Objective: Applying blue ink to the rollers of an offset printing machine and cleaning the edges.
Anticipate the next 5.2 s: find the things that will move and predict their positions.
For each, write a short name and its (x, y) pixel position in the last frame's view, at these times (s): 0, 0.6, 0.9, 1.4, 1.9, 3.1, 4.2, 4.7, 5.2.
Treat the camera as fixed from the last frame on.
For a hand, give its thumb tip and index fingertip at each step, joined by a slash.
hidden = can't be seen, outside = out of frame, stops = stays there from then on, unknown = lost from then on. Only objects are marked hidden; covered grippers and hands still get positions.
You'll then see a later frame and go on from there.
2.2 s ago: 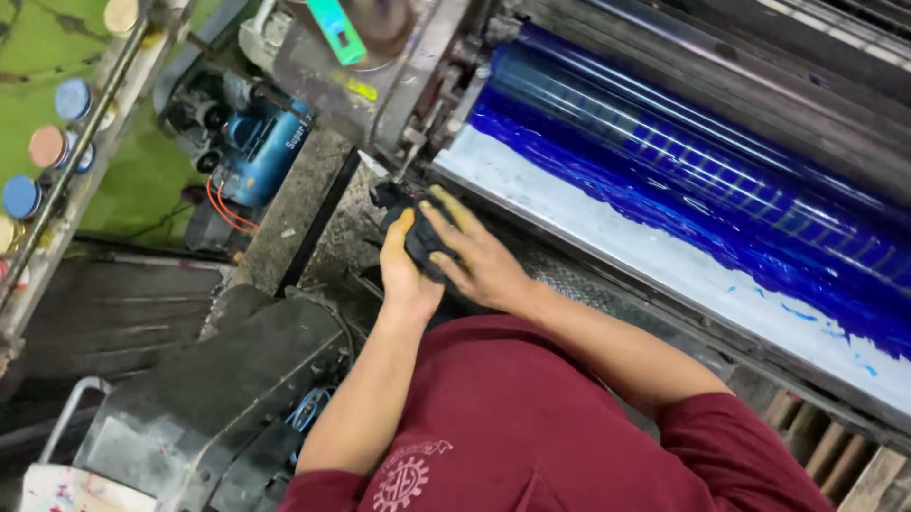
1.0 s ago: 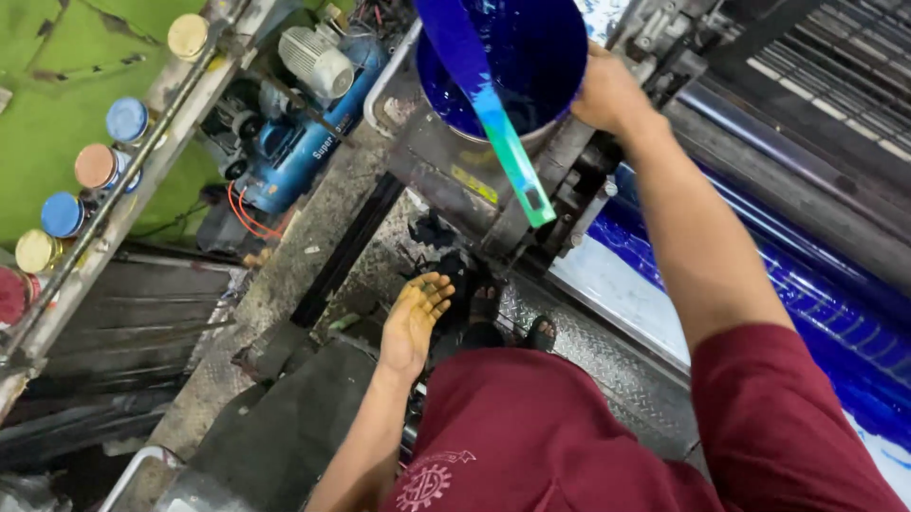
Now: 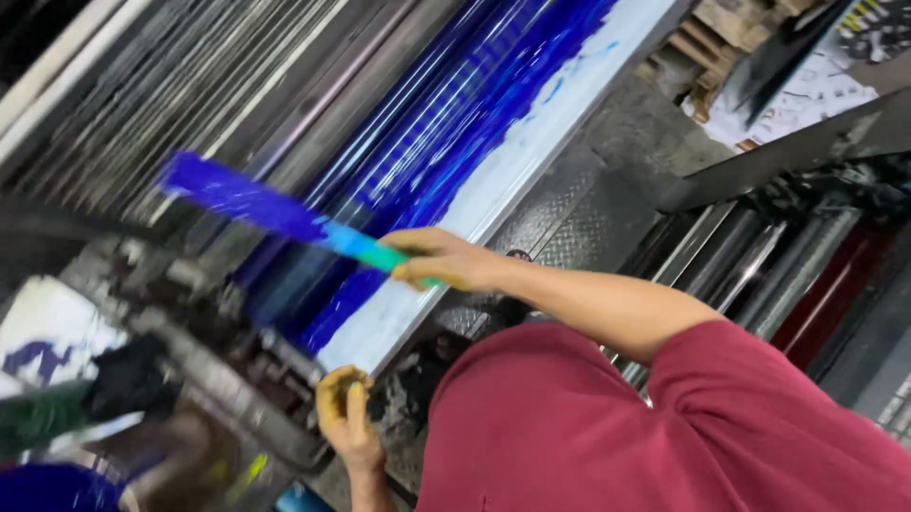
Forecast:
ink spatula with a green handle: (306, 225) outside outside outside outside (249, 299) (95, 473) (258, 289) outside
left hand: (359, 385)/(356, 369) (344, 286)/(325, 295) (378, 262)/(354, 266) unknown
right hand: (398, 275)/(376, 260) outside outside outside (707, 13)/outside (323, 278)/(297, 268) (150, 414)/(122, 413) (321, 277)/(300, 256) outside

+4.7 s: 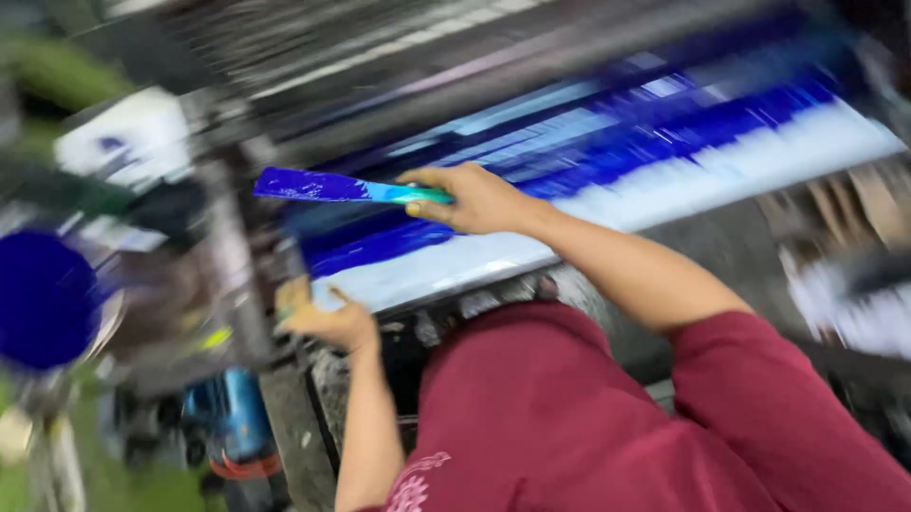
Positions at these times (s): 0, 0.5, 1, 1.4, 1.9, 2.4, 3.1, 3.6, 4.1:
ink spatula with a green handle: (359, 189) (893, 149) (837, 152) (866, 146) (850, 163) (829, 166) (741, 144) (200, 237) (138, 285)
left hand: (328, 282)/(302, 280) (332, 264)/(308, 260) (332, 282)/(312, 270) (329, 283)/(308, 269) (338, 280)/(317, 267) (333, 285)/(313, 271) (341, 294)/(311, 294) (333, 299)/(303, 297) (327, 311)/(301, 308)
right hand: (415, 211)/(407, 184) outside (862, 170)/(880, 166) (886, 174)/(902, 163) (862, 191)/(875, 182) (855, 190)/(873, 190) (751, 179)/(769, 164) (285, 209)/(259, 203) (186, 211)/(146, 233)

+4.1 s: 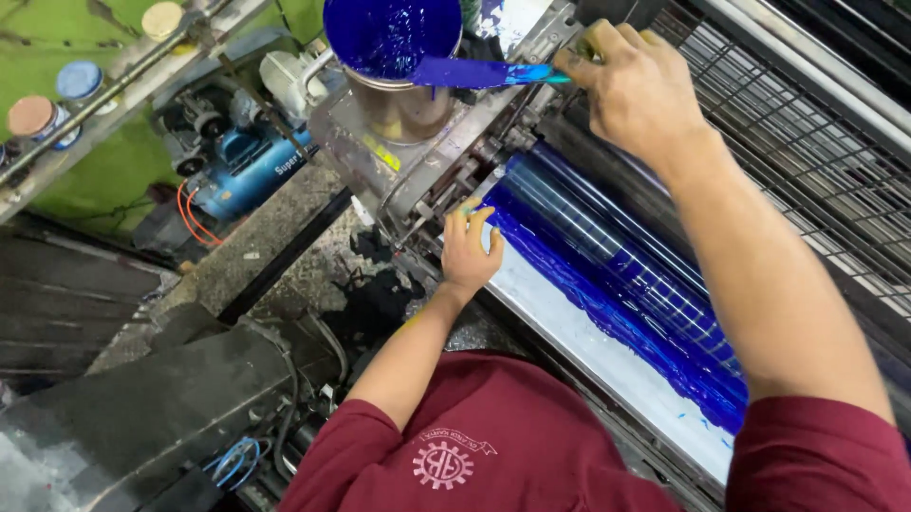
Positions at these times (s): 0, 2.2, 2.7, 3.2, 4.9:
ink spatula with a green handle: (501, 74) hidden hidden hidden (541, 78)
left hand: (495, 230)/(491, 207) (507, 225)/(517, 205) (507, 225)/(517, 203) (502, 229)/(504, 205) (505, 219)/(513, 200)

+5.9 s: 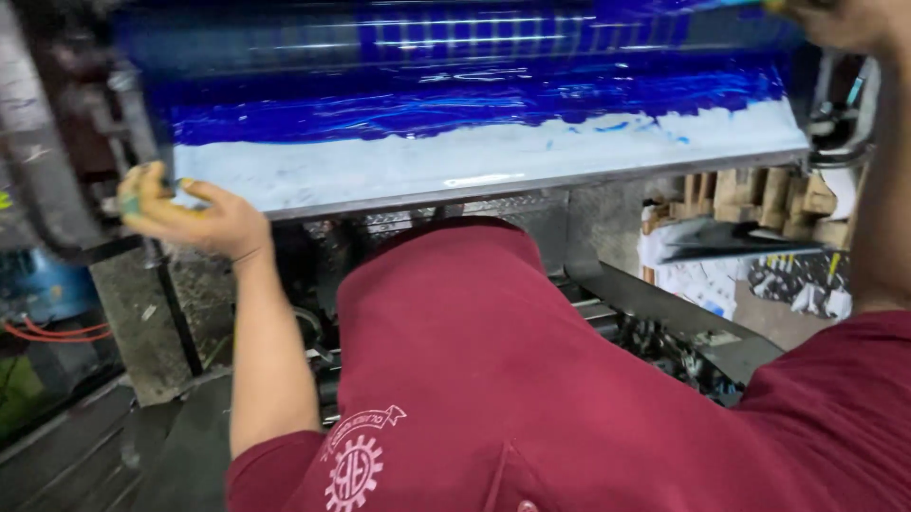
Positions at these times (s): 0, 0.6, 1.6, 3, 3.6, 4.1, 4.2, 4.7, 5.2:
ink spatula with a green handle: hidden (752, 79) (504, 72) hidden (215, 105) (248, 106) (238, 110) (246, 89) (273, 90)
left hand: (180, 184)/(157, 167) (179, 191)/(151, 160) outside outside outside outside outside outside outside

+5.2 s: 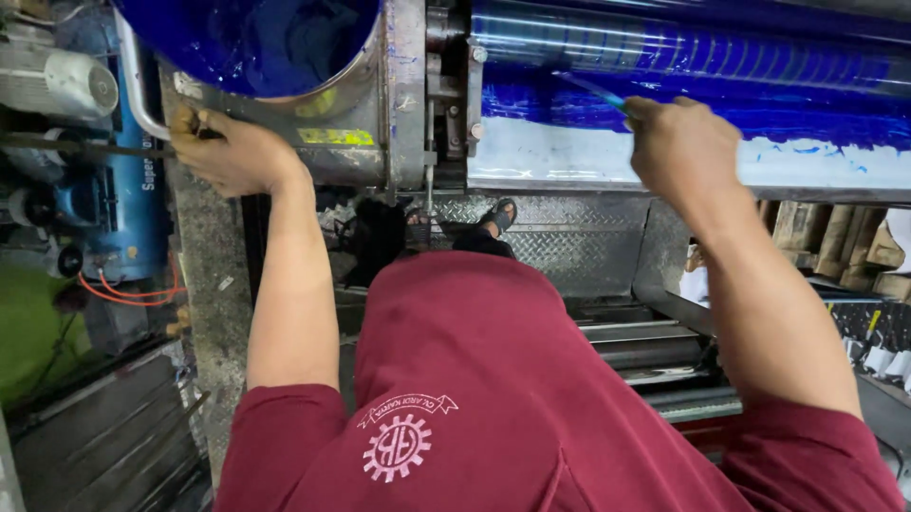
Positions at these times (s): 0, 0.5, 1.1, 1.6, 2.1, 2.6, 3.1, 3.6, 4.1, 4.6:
ink spatula with a green handle: (602, 94) (591, 93) (608, 107) (612, 117) (370, 14) outside (707, 139) (706, 97) (711, 119) (711, 134)
left hand: (198, 112)/(178, 119) (190, 114)/(174, 117) (190, 101)/(184, 105) (195, 99)/(175, 116) (194, 95)/(170, 112) (180, 93)/(165, 102) (178, 90)/(174, 106) (173, 107)/(171, 117) (177, 99)/(169, 109) (170, 99)/(164, 109)
right hand: (636, 116)/(629, 102) (618, 117)/(613, 109) (616, 139)/(617, 132) (618, 181)/(640, 154) (503, 59)/(453, 29) (705, 30)/outside (738, 179)/(731, 157) (741, 121)/(734, 116) (732, 137)/(722, 127) (729, 169)/(722, 152)

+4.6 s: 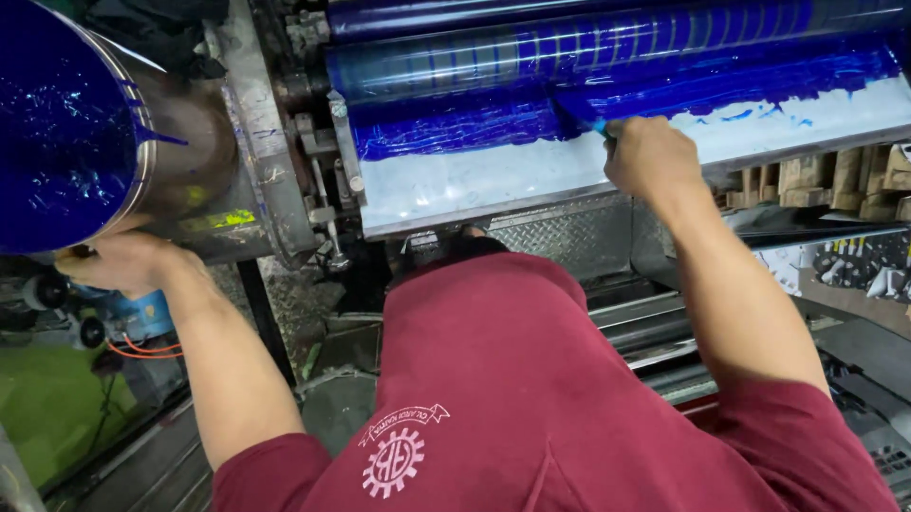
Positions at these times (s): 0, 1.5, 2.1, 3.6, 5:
ink spatula with a green handle: (589, 119) (674, 125) (647, 155) (142, 144) (663, 133)
right hand: (615, 152)/(608, 134) (684, 165)/(690, 142) (652, 189)/(673, 170) (301, 111)/(202, 114) (690, 155)/(697, 158)

